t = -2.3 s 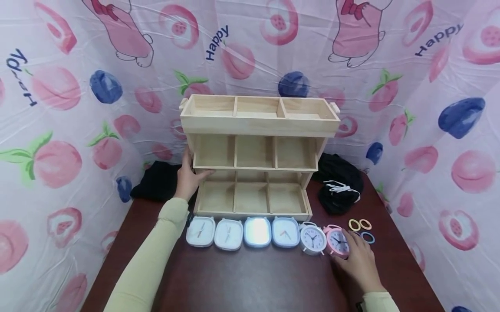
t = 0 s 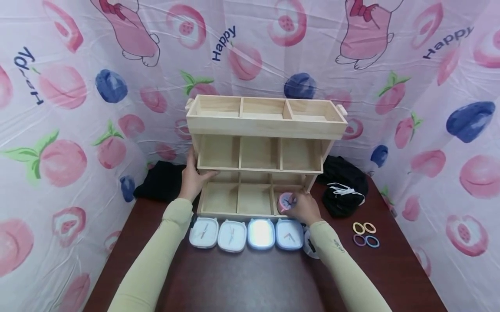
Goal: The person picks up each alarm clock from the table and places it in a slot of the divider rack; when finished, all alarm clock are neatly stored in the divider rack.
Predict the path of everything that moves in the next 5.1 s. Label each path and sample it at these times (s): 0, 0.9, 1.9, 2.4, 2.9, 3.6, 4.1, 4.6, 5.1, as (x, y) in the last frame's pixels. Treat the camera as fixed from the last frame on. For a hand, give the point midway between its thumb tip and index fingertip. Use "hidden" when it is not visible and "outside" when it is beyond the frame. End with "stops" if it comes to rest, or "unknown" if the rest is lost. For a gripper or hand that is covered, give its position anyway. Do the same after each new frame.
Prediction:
white round alarm clock: (310, 245) (317, 242) (319, 252) (319, 262) (312, 241) (258, 200) (253, 202) stops
right hand: (291, 208) (318, 234) (320, 253) (320, 262) (313, 240) (262, 205) (257, 205) (258, 208) (282, 219)

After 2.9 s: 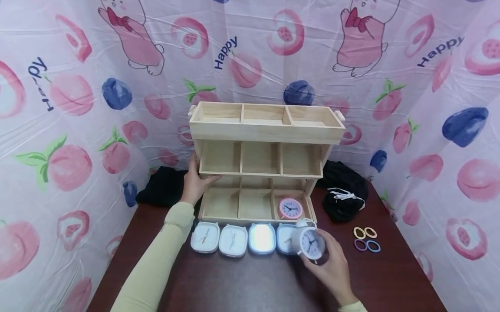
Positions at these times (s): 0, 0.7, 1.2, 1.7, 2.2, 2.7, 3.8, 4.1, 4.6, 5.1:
white round alarm clock: (312, 244) (258, 204) (254, 206) stops
blue square alarm clock: (287, 240) (287, 240) (287, 240) (287, 240) (287, 240) (289, 244) (293, 244) (262, 226) (225, 205) (220, 205)
right hand: (313, 243) (262, 209) (257, 209) (259, 212) (283, 223) (291, 246) (297, 244) (268, 229) (231, 211) (225, 208)

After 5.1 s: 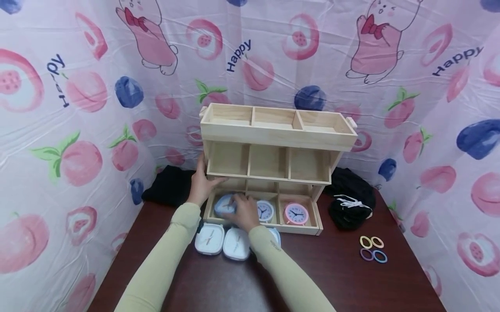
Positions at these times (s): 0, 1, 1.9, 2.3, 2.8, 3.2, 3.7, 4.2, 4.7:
blue square alarm clock: (271, 238) (271, 238) (275, 254) (283, 262) (295, 242) (313, 189) (309, 163) stops
right hand: (231, 210) (247, 222) (276, 255) (287, 260) (299, 243) (317, 195) (312, 169) (310, 171) (292, 194)

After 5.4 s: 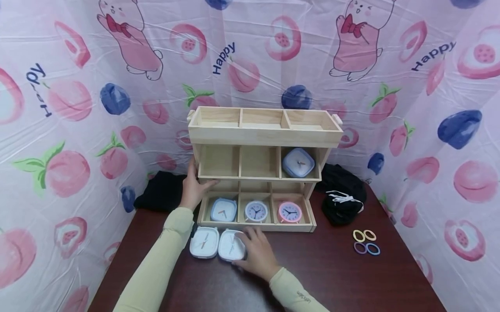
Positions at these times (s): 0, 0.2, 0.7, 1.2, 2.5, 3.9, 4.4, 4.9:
white square alarm clock: (232, 246) (232, 246) (245, 256) (260, 249) (257, 161) stops
white square alarm clock: (204, 243) (204, 243) (204, 243) (204, 243) (204, 243) (203, 244) (201, 244) (214, 250)
right hand: (238, 249) (239, 248) (254, 256) (266, 251) (261, 168) (212, 246) (209, 243) (223, 250)

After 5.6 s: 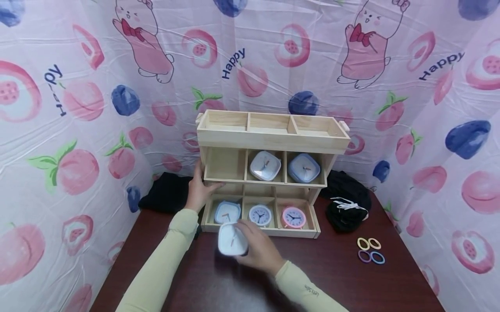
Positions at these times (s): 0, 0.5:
white square alarm clock: (232, 240) (229, 179)
right hand: (239, 241) (236, 186)

